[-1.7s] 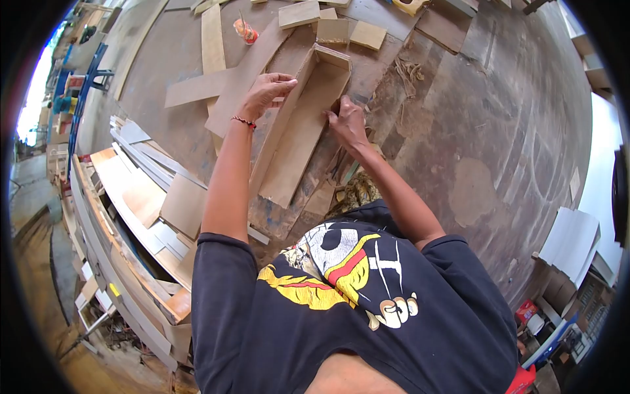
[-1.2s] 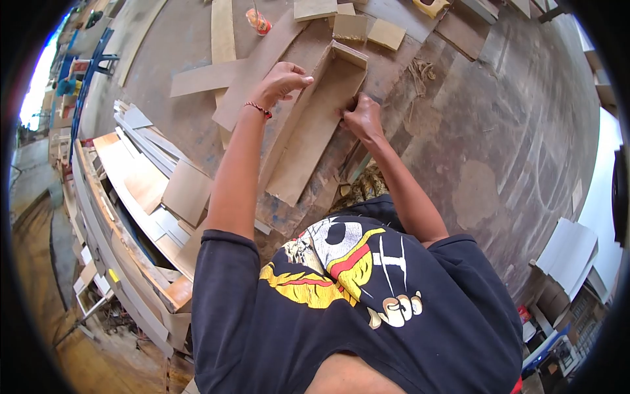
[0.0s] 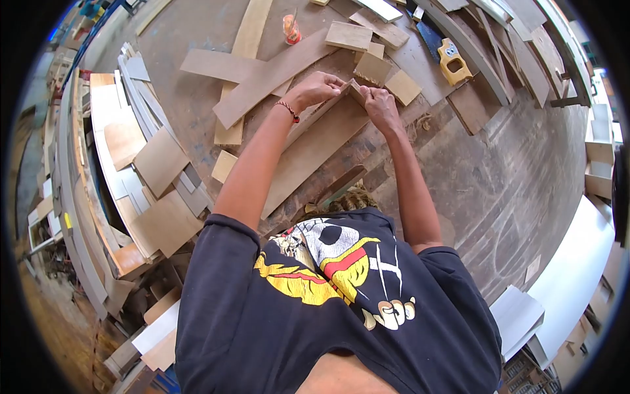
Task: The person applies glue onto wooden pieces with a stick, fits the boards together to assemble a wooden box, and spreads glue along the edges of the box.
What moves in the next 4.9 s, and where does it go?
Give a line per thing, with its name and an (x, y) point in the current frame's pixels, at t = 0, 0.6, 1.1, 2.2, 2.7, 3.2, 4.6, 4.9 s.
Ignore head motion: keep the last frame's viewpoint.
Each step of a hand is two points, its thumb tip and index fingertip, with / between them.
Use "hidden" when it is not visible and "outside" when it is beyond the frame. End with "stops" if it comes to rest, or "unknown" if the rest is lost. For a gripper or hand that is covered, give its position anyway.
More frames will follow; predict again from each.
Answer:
long open wooden box: (317, 141) (317, 138) (311, 153) stops
thin wooden glue stick: (294, 16) (294, 16) (294, 16) (297, 16) (308, 11) (298, 13) (301, 22) (305, 15)
left hand: (342, 93)/(346, 88) (341, 94)/(343, 87) (333, 77)/(311, 78) (303, 42)/(292, 27) (302, 44)/(289, 28) (299, 39)/(288, 27) (285, 34)/(274, 25) (299, 40)/(277, 32)
right hand: (364, 86)/(362, 93) (363, 86)/(363, 93) (334, 34)/(339, 25) (297, 14)/(301, 15) outside/(320, 1) (300, 9)/(303, 8) (313, 10)/(315, 16) (323, 3)/(322, 9)

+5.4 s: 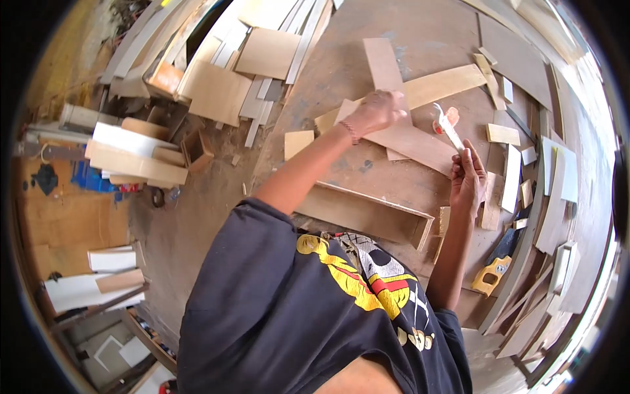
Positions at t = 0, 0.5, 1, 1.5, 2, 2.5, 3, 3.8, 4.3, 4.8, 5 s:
thin wooden glue stick: (449, 129) (306, 159) (279, 150) (284, 173) (274, 189) (282, 197) (247, 200) (256, 211) (267, 198) (273, 193) (273, 195)
small square wooden block: (298, 145) (298, 145) (297, 146) (297, 142) (257, 185) (265, 192) (251, 207) (266, 200) (262, 202) (271, 200) (270, 200)
left hand: (403, 115)/(398, 97) (256, 197)/(254, 194) (274, 144)/(272, 133) (278, 147)/(274, 134) (246, 194)/(243, 179) (256, 202)/(252, 192) (240, 218)/(233, 216) (251, 218)/(246, 213) stops
right hand: (468, 150)/(463, 142) (333, 167)/(332, 157) (295, 173)/(298, 165) (290, 199)/(300, 190) (281, 213)/(288, 205) (293, 217)/(296, 211) (280, 224)/(268, 208) (292, 235)/(277, 219) (301, 227)/(281, 210) (306, 212)/(297, 200) (306, 217)/(296, 202)

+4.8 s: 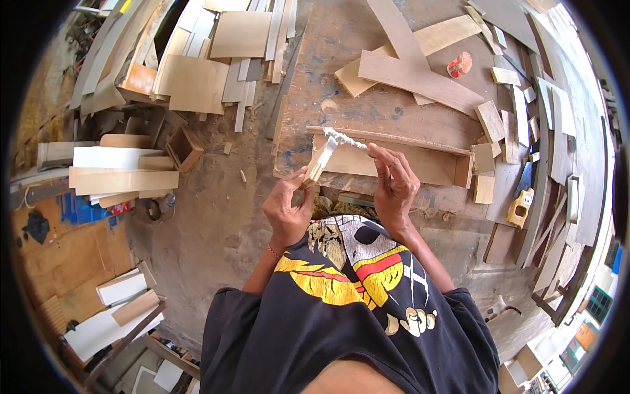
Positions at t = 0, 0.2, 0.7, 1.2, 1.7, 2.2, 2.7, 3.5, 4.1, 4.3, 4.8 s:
thin wooden glue stick: (346, 140) (343, 144) (341, 151) (348, 142) (373, 121) (405, 112) (476, 98) (471, 61) (469, 67) stops
small square wooden block: (320, 161) (319, 161) (328, 155) (329, 155) (333, 154) (397, 109) (441, 102) (460, 74) (279, 124) (267, 169) (286, 163)
left hand: (309, 182)/(303, 178) (309, 185)/(304, 176) (317, 178)/(311, 171) (321, 176)/(314, 169) (315, 173)/(315, 166) (379, 134)/(375, 121) (422, 117)/(418, 105) (450, 82)/(445, 77) (277, 139)/(266, 131) (271, 178)/(260, 171) (288, 171)/(279, 163)
right hand: (378, 160)/(372, 146) (376, 166)/(369, 149) (376, 175)/(369, 158) (378, 171)/(372, 154) (397, 146)/(395, 130) (443, 150)/(454, 132) (489, 132)/(501, 119) (478, 63)/(480, 67) (422, 94)/(421, 85) (344, 125)/(341, 107) (314, 131)/(316, 125)

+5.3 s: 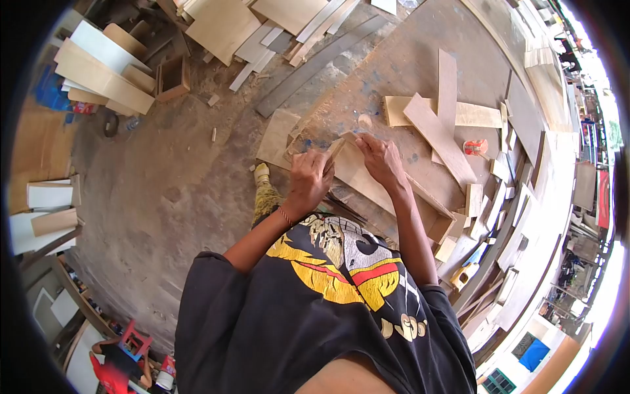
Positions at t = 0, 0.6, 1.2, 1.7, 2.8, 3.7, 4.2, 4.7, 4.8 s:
long open wooden box: (386, 189) (383, 190) (389, 195) (389, 194) (400, 198) (417, 203) (416, 204) (413, 200) (412, 199)
small square wooden block: (333, 155) (341, 148) (347, 151) (341, 152) (339, 157) (343, 152) stops
left hand: (331, 166)/(330, 154) (337, 163)/(337, 150) (341, 177)/(329, 148) (326, 174)/(330, 158) (325, 172)/(339, 143) (337, 130)/(337, 119) (356, 129)/(364, 132) (357, 138)/(362, 137) (354, 138)/(359, 136)
right hand: (358, 140)/(362, 145) (361, 143)/(363, 144) (363, 146)/(364, 146) (365, 152)/(360, 144) (352, 144)/(362, 153) (391, 176)/(410, 164) (351, 193)/(366, 180) (351, 187)/(363, 177) (350, 187)/(363, 176)

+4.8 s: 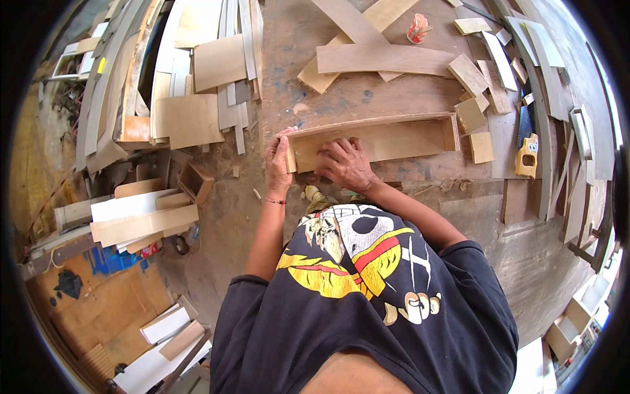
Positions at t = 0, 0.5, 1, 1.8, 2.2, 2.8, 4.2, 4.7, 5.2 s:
long open wooden box: (374, 140) (373, 142) (372, 148) (391, 145) (369, 132) stops
long pinkish-brown plywood panel: (387, 58) (387, 58) (387, 58) (387, 58) (387, 58) (382, 59) (376, 144) stops
left hand: (285, 139)/(291, 132) (283, 138)/(291, 130) (274, 139)/(284, 122) (277, 135)/(291, 123) (258, 134)/(274, 117) (346, 84)/(346, 50) (304, 187)/(296, 129) (311, 185)/(302, 132) (311, 184)/(302, 131)
right hand: (322, 173)/(322, 157) (321, 173)/(322, 155) (402, 125)/(409, 116) (460, 116)/(444, 109) (478, 96)/(461, 87) (416, 84)/(409, 46) (457, 133)/(460, 125) (454, 138)/(458, 129) (451, 135)/(456, 127)

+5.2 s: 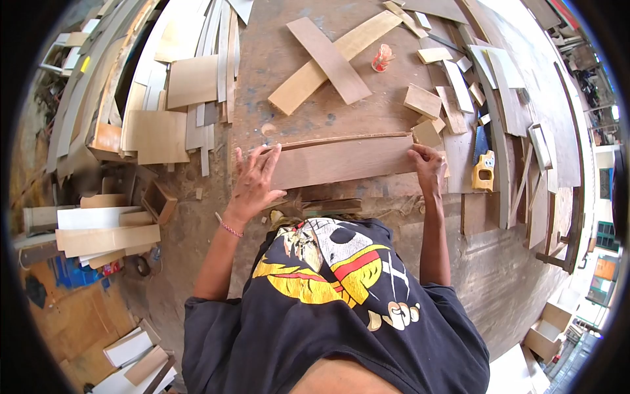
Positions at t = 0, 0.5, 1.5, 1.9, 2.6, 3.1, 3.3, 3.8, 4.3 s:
long pinkish-brown plywood panel: (343, 162) (334, 162) (326, 159) (334, 157) (353, 155) (370, 148) (369, 147) (371, 148) (371, 164)
left hand: (283, 196)/(278, 144) (275, 201)/(260, 146) (262, 195)/(250, 139) (267, 194)/(262, 134) (285, 187)/(282, 129) (338, 163)/(354, 131) (348, 160)/(367, 134) (348, 167)/(363, 144) (369, 164)/(366, 133)
right hand: (410, 152)/(414, 145) (399, 172)/(413, 130) (396, 181)/(398, 130) (401, 179)/(398, 127) (408, 174)/(429, 143) (400, 166)/(397, 166) (397, 159)/(392, 157) (398, 148)/(392, 149) (407, 150)/(401, 148)

